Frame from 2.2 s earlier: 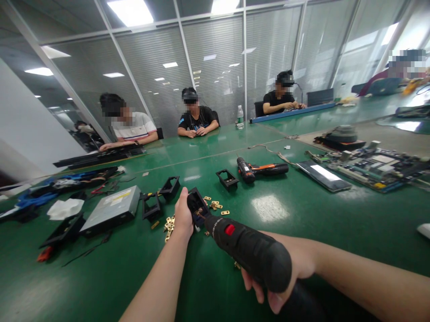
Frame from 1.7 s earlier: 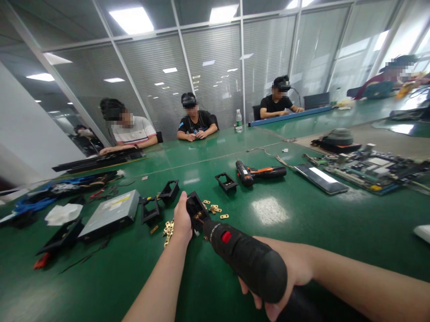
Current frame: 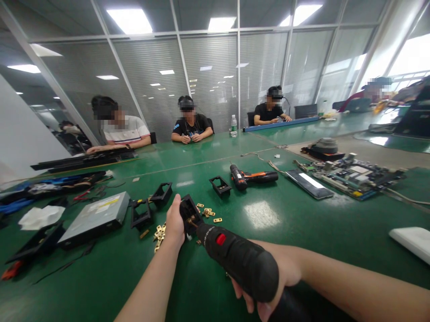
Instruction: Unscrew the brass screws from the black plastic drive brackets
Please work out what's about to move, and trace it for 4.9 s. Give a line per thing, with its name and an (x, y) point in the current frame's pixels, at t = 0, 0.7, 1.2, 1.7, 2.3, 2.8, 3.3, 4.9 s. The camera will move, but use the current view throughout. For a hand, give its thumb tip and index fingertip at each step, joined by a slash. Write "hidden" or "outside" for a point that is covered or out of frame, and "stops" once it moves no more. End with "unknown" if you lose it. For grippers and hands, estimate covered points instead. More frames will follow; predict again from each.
black cordless drill with red switch: (241, 259) (241, 267) (245, 264) (246, 269) (245, 270) (245, 265) (248, 253) (231, 251)
right hand: outside/(247, 299) outside/(244, 307) outside/(247, 305) outside/(246, 308) outside/(246, 307) outside/(245, 306) outside/(243, 302) (263, 321)/(241, 295)

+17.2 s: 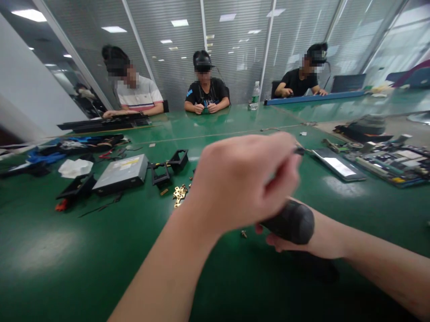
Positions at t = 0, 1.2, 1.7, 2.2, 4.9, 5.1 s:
black cordless drill with red switch: hidden hidden (261, 210) (257, 209) (255, 267) (251, 272)
black plastic drive bracket: hidden (206, 177) (205, 176) (205, 175) (212, 184) (211, 184)

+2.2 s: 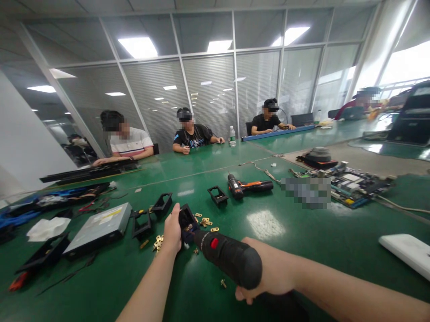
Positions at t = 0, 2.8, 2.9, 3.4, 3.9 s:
black cordless drill with red switch: (228, 256) outside outside (237, 291) (244, 282)
black plastic drive bracket: (187, 221) (194, 230) (193, 230) (188, 223) (191, 227)
left hand: (179, 203)/(186, 212) (186, 211)/(191, 217) (185, 212)/(192, 217) (176, 209)/(190, 216) (182, 209)/(193, 218)
right hand: (238, 313)/(247, 298) outside outside/(248, 321) outside/(252, 315) outside

